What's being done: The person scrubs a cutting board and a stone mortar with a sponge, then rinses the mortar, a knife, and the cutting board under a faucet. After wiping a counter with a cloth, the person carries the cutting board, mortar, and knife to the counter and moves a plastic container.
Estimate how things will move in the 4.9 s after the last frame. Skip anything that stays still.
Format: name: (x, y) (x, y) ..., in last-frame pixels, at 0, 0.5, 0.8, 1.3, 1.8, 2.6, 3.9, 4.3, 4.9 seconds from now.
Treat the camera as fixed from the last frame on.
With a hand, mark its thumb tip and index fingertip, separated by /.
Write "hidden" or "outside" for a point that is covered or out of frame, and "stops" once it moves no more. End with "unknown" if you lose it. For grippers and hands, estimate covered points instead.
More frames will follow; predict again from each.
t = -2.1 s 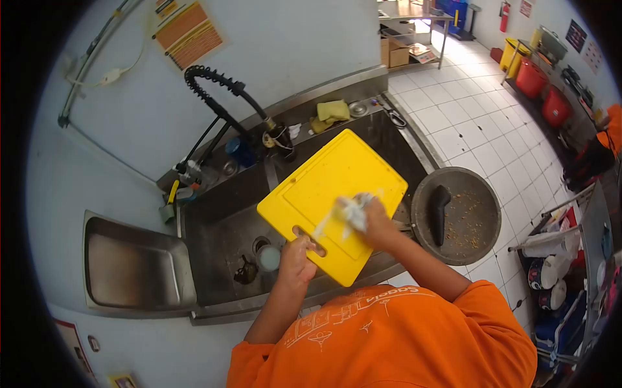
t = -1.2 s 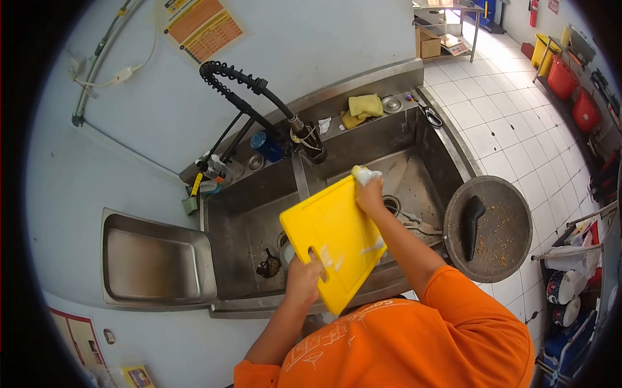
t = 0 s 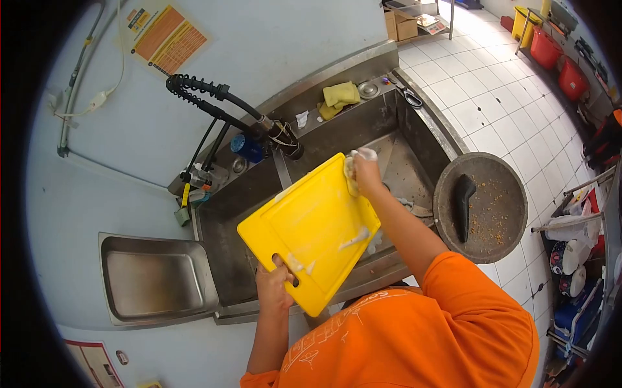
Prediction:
yellow cutting board: (310, 233) (300, 235) (296, 234) (285, 235) (284, 231) (292, 231) (304, 245) (295, 238) (291, 240)
soapy yellow sponge: (359, 165) (359, 197) (325, 235) (292, 251) (340, 219) (345, 215) (358, 219) (362, 225) (333, 205)
left hand: (286, 263)/(280, 250) (282, 262)/(273, 249) (278, 265)/(269, 251) (263, 265)/(256, 256) (257, 261)/(253, 250) (254, 256)/(253, 248) (272, 262)/(269, 250) (266, 262)/(262, 252) (266, 262)/(261, 252)
right hand: (356, 148)/(355, 147) (355, 199)/(359, 190) (322, 243)/(317, 237) (295, 250)/(296, 243) (341, 221)/(343, 219) (345, 221)/(348, 220) (347, 220)/(350, 223) (357, 233)/(362, 230) (329, 202)/(334, 200)

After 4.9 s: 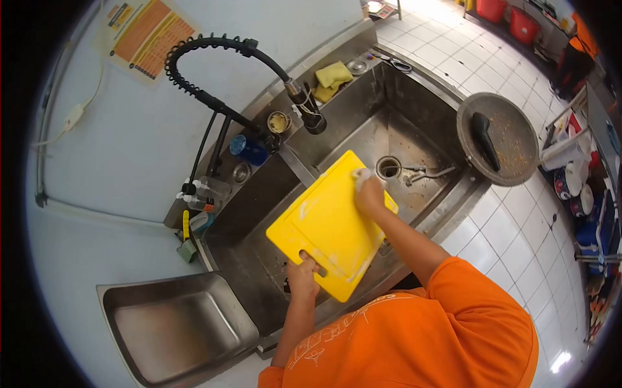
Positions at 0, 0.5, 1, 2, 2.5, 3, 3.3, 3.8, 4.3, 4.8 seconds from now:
yellow cutting board: (332, 225) (347, 211) (341, 219) (370, 206) (385, 169) (379, 172) (383, 175) (392, 164) stops
soapy yellow sponge: (363, 178) (404, 194) (374, 211) (486, 149) (487, 142) (498, 145) (510, 145) (438, 155) (392, 151) (414, 126)
black stone pestle: (484, 139) (484, 139) (484, 139) (484, 139) (484, 139) (489, 135) (498, 143) (412, 154) (394, 176) (389, 152)
left hand: (313, 258)/(304, 248) (332, 247)/(346, 231) (338, 255)/(344, 242) (371, 201)/(378, 200) (377, 140)/(377, 142) (369, 141)/(366, 133) (381, 147)/(377, 139) (418, 150)/(420, 152) (400, 190)/(384, 171) (407, 163)/(392, 155)
right hand: (358, 175)/(362, 173) (397, 174)/(389, 176) (372, 212)/(368, 208) (486, 135)/(491, 138) (484, 147)/(490, 129) (492, 149)/(498, 131) (501, 143)/(503, 133) (436, 157)/(433, 143) (395, 153)/(383, 152) (411, 108)/(398, 111)

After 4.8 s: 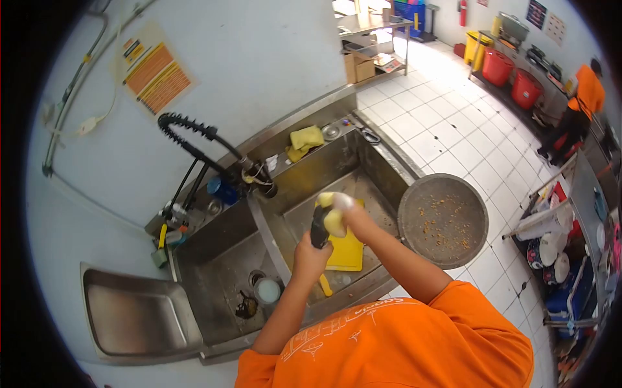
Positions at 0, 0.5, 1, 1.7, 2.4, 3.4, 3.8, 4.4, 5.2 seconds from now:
soapy yellow sponge: (333, 213) (342, 226) (344, 220) (336, 244) (458, 204) (456, 192) (423, 206) (466, 205) (262, 285)
black stone pestle: (320, 226) (329, 219) (335, 214) (317, 234) (335, 261) hidden hidden hidden (344, 280)
left hand: (329, 240)/(319, 231) (340, 237)/(337, 238) (332, 228)/(339, 223) (302, 215)/(318, 217) (343, 247)/(330, 250) (353, 262)/(336, 253) (383, 248)/(385, 242) (357, 256)/(359, 251) (236, 346)/(235, 341)
right hand: (331, 199)/(325, 197) (347, 205)/(326, 205) (331, 214)/(334, 205) (329, 241)/(330, 237) (456, 202)/(461, 198) (458, 193)/(459, 188) (422, 209)/(421, 203) (464, 204)/(468, 207) (263, 286)/(265, 280)

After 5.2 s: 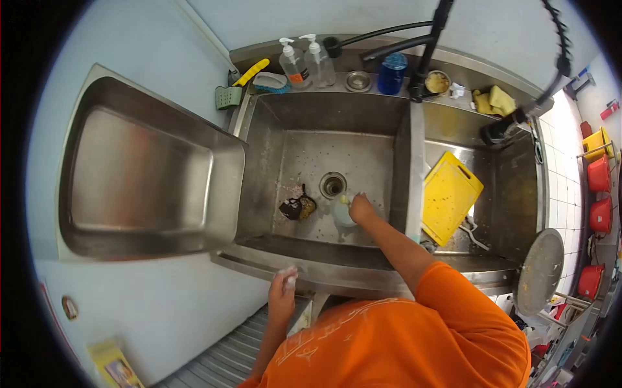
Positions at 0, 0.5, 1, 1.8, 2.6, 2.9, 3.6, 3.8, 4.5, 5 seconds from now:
soapy yellow sponge: (346, 200) (353, 207) (506, 235) (505, 231) (515, 271) (497, 212) (490, 243) (510, 264) (530, 273) (476, 228)
left hand: (294, 276)/(294, 267) (258, 266)/(261, 259) (343, 225)/(350, 215) (515, 261)/(509, 244) (521, 270)/(512, 247) (517, 267)/(509, 244) (522, 262)/(513, 247) (513, 254)/(504, 240) (526, 256)/(518, 238) (520, 263)/(514, 240)
right hand: (348, 202)/(351, 196) (353, 202)/(352, 199) (532, 238)/(527, 229) (532, 252)/(541, 238) (536, 284)/(541, 269) (527, 234)/(534, 218) (526, 263)/(534, 249) (536, 275)/(540, 262) (548, 283)/(549, 270) (517, 248)/(517, 236)

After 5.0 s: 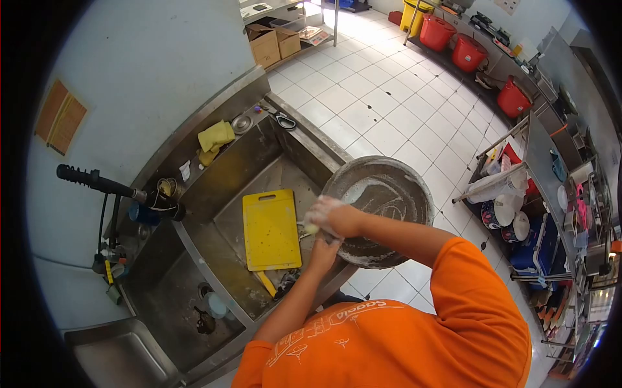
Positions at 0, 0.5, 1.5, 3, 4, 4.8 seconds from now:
soapy yellow sponge: (313, 225) (349, 216) (215, 305) stops
round gray stone mortar: (377, 211) (373, 213) (377, 212) (377, 212) (259, 240) (186, 261)
left hand: (341, 231)/(321, 217) (328, 227)/(314, 214) (224, 288)/(234, 281) (292, 211)/(285, 198) (218, 247)/(221, 240) (168, 276)/(171, 275)
right hand: (324, 224)/(309, 218) (347, 234)/(340, 225) (175, 257)/(183, 248) (361, 192)/(361, 181) (301, 211)/(304, 205) (203, 226)/(208, 204)

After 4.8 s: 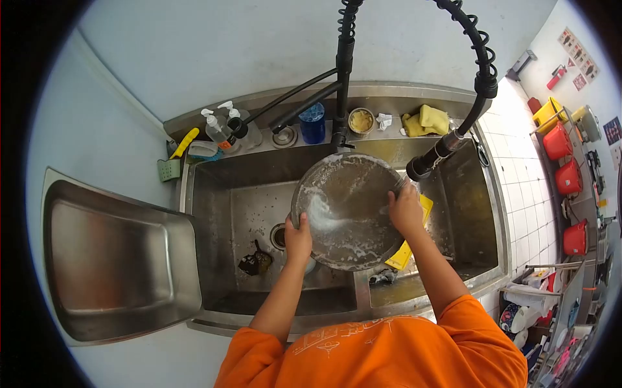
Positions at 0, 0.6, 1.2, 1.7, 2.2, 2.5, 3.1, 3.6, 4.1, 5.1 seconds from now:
black faucet spray head: (428, 162) (428, 162) (428, 162) (428, 162) (366, 155) (354, 182) (382, 238) (411, 174) (430, 188) (430, 188)
left hand: (304, 210)/(297, 208) (306, 212)/(294, 205) (313, 219)/(291, 207) (316, 223)/(292, 210) (321, 227)/(296, 213) (317, 224)/(296, 213) (315, 223)/(296, 209) (325, 227)/(307, 207) (307, 222)/(293, 211) (352, 220)/(342, 194)
right hand: (389, 190)/(407, 175) (371, 206)/(368, 182) (391, 177)/(393, 159) (434, 170)/(434, 147) (376, 150)/(385, 137) (366, 174)/(372, 160) (387, 217)/(393, 202) (408, 164)/(418, 150) (329, 192)/(341, 172) (393, 196)/(394, 177)

